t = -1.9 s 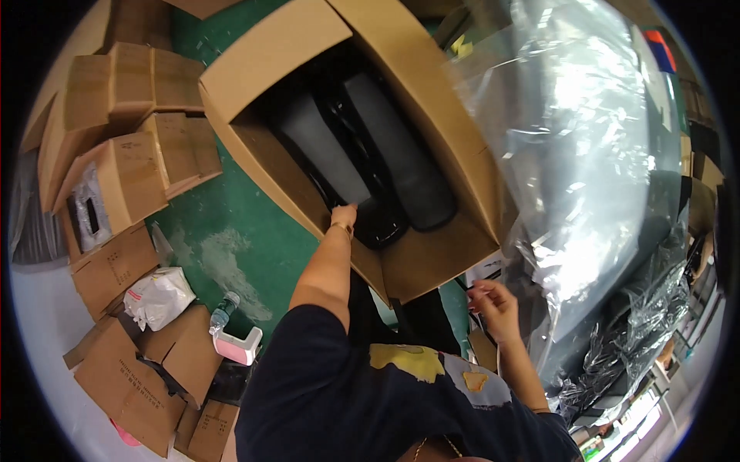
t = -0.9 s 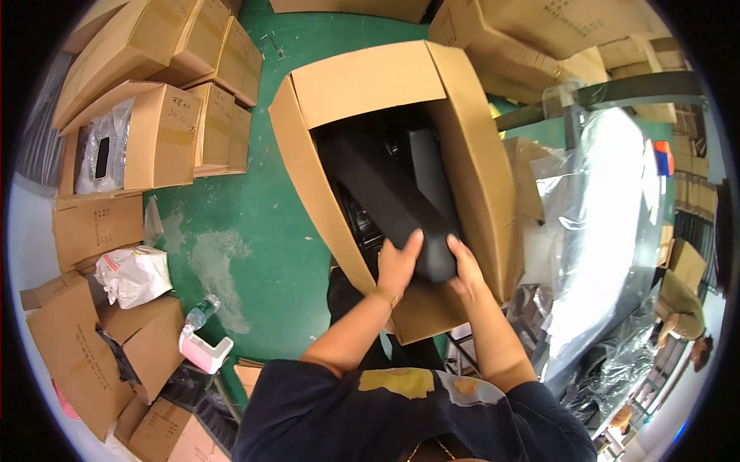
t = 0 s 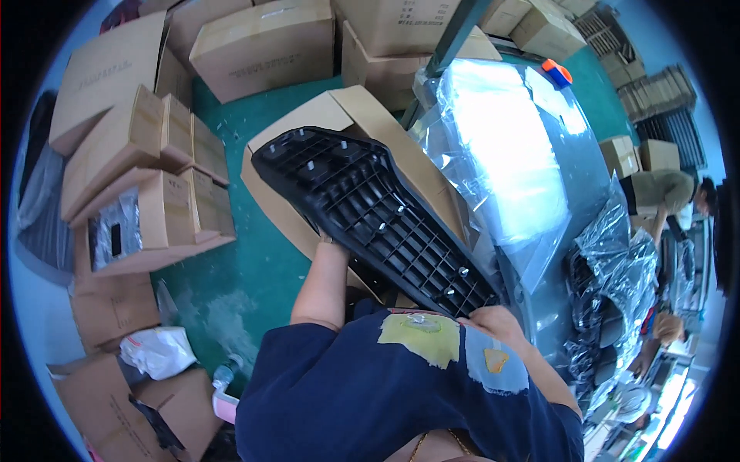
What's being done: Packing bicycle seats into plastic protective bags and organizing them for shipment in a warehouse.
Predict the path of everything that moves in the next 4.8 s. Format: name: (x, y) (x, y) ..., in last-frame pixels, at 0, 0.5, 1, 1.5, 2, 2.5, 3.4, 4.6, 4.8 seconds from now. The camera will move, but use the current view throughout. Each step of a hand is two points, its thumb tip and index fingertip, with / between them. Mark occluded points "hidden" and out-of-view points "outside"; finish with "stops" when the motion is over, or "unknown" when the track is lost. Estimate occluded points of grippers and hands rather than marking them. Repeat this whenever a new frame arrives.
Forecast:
long black bicycle seat: (370, 217) (392, 194) (427, 198) (496, 250) (514, 339) (506, 310) (522, 241) stops
clear plastic bag: hidden hidden hidden hidden (515, 169) (512, 197) (464, 167) (420, 201) (435, 166)
left hand: (303, 191)/(342, 172) (272, 151)/(308, 131) (351, 150)/(359, 141) (499, 216)/(504, 226) (530, 246)/(523, 233) (496, 184)/(494, 185) (418, 187)/(417, 176) (353, 236)/(353, 240) (355, 134)/(363, 140)
right hand: (475, 333)/(469, 316) (494, 295)/(503, 269) (534, 294)/(531, 284) (521, 322)/(516, 305) (514, 387)/(510, 375) (527, 363)/(519, 353) (565, 261)/(575, 248) (467, 190)/(463, 194) (484, 155)/(490, 157)

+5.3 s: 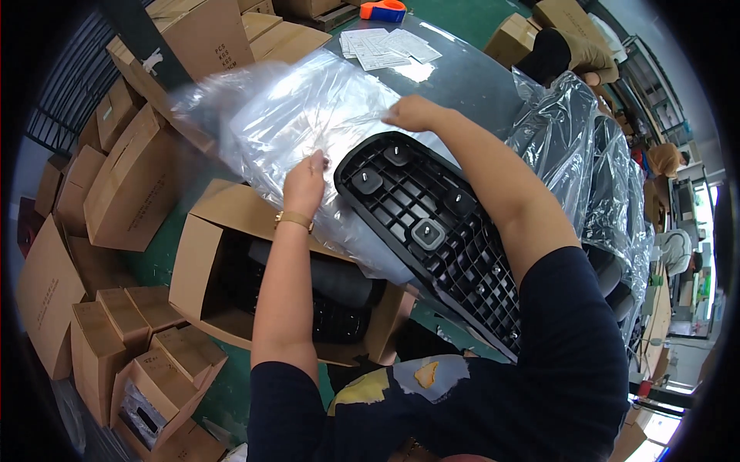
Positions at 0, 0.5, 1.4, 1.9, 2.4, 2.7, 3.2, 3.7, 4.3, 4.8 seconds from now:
long black bicycle seat: (439, 237) (439, 237) (439, 237) (407, 218) (403, 217) (407, 223) (440, 157) (473, 110) stops
long black bicycle seat: (326, 275) (326, 275) (326, 275) (326, 275) (326, 275) (326, 275) (326, 275) (326, 275) (305, 273) (294, 275)
clear plastic bag: (283, 121) (300, 133) (318, 131) (348, 113) (400, 202) (411, 218) (436, 153) (473, 101) stops
left hand: (313, 155)/(316, 161) (334, 165)/(338, 169) (336, 172)/(330, 172) (336, 143)/(333, 127) (399, 315)/(410, 307) (419, 345)/(431, 331) (445, 322)/(455, 314) (326, 375)/(324, 371) (310, 275)/(297, 287) (301, 273)/(295, 278)
right hand: (378, 122)/(392, 124) (377, 147)/(384, 139) (406, 139)/(417, 140) (432, 106)/(432, 111) (462, 292)/(457, 279) (426, 350)/(423, 334) (429, 283)/(424, 273) (451, 188)/(448, 189) (480, 203)/(476, 200) (466, 207)/(462, 204)

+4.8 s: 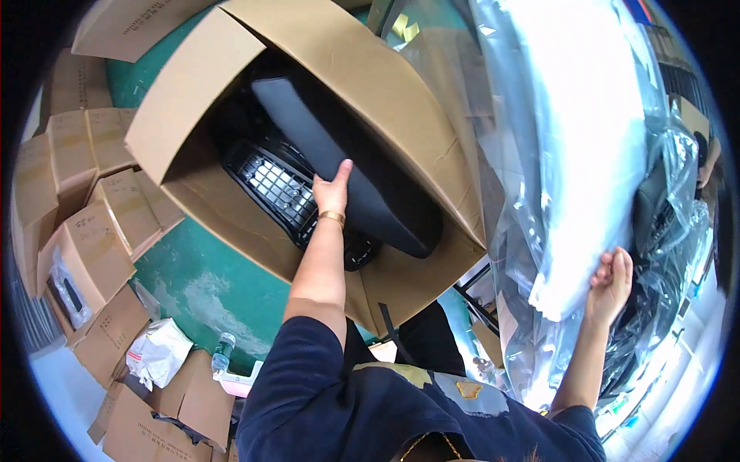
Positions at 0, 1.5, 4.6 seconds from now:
long black bicycle seat: (345, 162) (565, 399) hidden
left hand: (350, 160)/(333, 160) outside/(554, 369) unknown
right hand: (621, 258)/(617, 248) (566, 398)/(581, 371) (569, 387)/(577, 387)

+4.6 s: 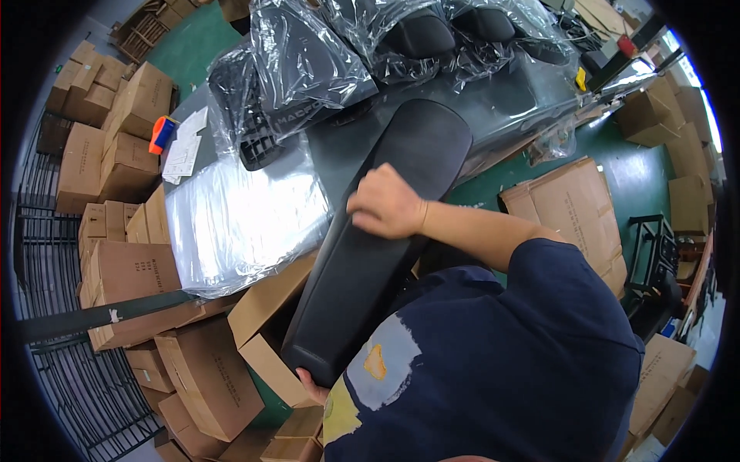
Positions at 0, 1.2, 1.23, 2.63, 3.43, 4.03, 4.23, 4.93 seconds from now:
long black bicycle seat: hidden (373, 237) (372, 239) (367, 233) (364, 238) (414, 282) (408, 278) (295, 272)
right hand: (362, 217)/(360, 209) (382, 118)/(395, 126) (380, 127)/(393, 136) (419, 146)/(425, 126) (438, 144)/(451, 124) (536, 160)/(492, 158) (539, 156)/(496, 158) (357, 248)/(310, 206)

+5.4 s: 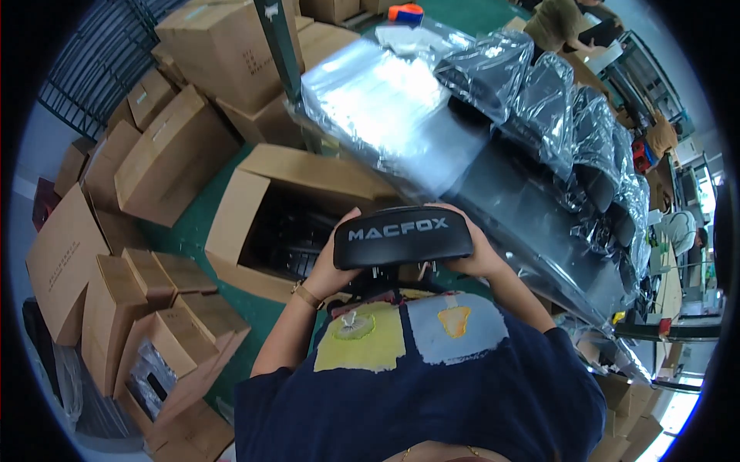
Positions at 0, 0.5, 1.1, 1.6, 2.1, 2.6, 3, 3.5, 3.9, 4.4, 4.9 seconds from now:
long black bicycle seat: (401, 237) (391, 246) (390, 193) (515, 246) (515, 245) (512, 236) (499, 225) (482, 206) (468, 180) (471, 172) (463, 166)
clear plastic bag: hidden hidden hidden (388, 109) (388, 109) (390, 110) (392, 105) (369, 108) (301, 112) (254, 144) (304, 194)
left hand: (367, 262)/(360, 224) (354, 270)/(340, 229) (334, 249)/(338, 224) (444, 157)/(439, 150) (444, 150)/(443, 147) (436, 137)/(432, 137) (446, 125)/(439, 130) (316, 80)/(329, 84) (263, 122)/(270, 117) (189, 232)/(180, 212) (220, 291)/(217, 281)
right hand: (443, 257)/(437, 208) (422, 246)/(419, 209) (450, 219)/(446, 189) (553, 274)/(547, 269) (547, 271)/(538, 269) (545, 268)/(535, 264) (538, 253)/(530, 256) (524, 222)/(518, 230) (503, 168)/(503, 179) (507, 165)/(510, 152) (396, 140)/(389, 128)

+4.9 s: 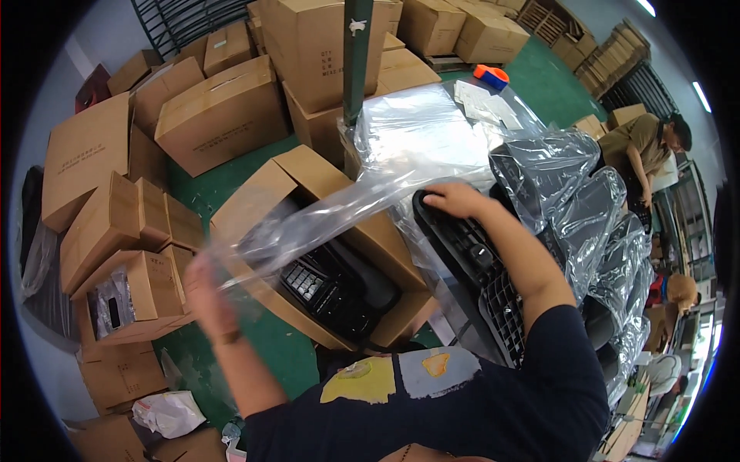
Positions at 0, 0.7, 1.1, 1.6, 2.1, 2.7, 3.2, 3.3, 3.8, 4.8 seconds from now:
long black bicycle seat: (476, 266) (474, 253) (474, 253) (474, 253) (474, 253) (442, 225) (493, 226) (498, 230) (481, 255) (547, 284)
clear plastic bag: (318, 219) (309, 274) (356, 248) (256, 106) (397, 151) (395, 135) (429, 154) (430, 160) (422, 149) (556, 271)
left hand: (202, 275)/(203, 264) (338, 279)/(338, 275) (322, 300)/(315, 304) (181, 167)/(196, 157) (439, 216)/(413, 209) (386, 155)/(375, 157) (400, 194)/(399, 176) (398, 187)/(400, 176) (437, 195)/(437, 190) (512, 396)/(532, 392)
right hand: (428, 204)/(427, 189) (349, 266)/(331, 253) (388, 212)/(387, 208) (399, 72)/(406, 68) (464, 183)/(469, 187) (461, 163)/(461, 169) (486, 210)/(486, 203) (480, 241)/(482, 233) (444, 360)/(449, 337) (448, 364)/(473, 339)

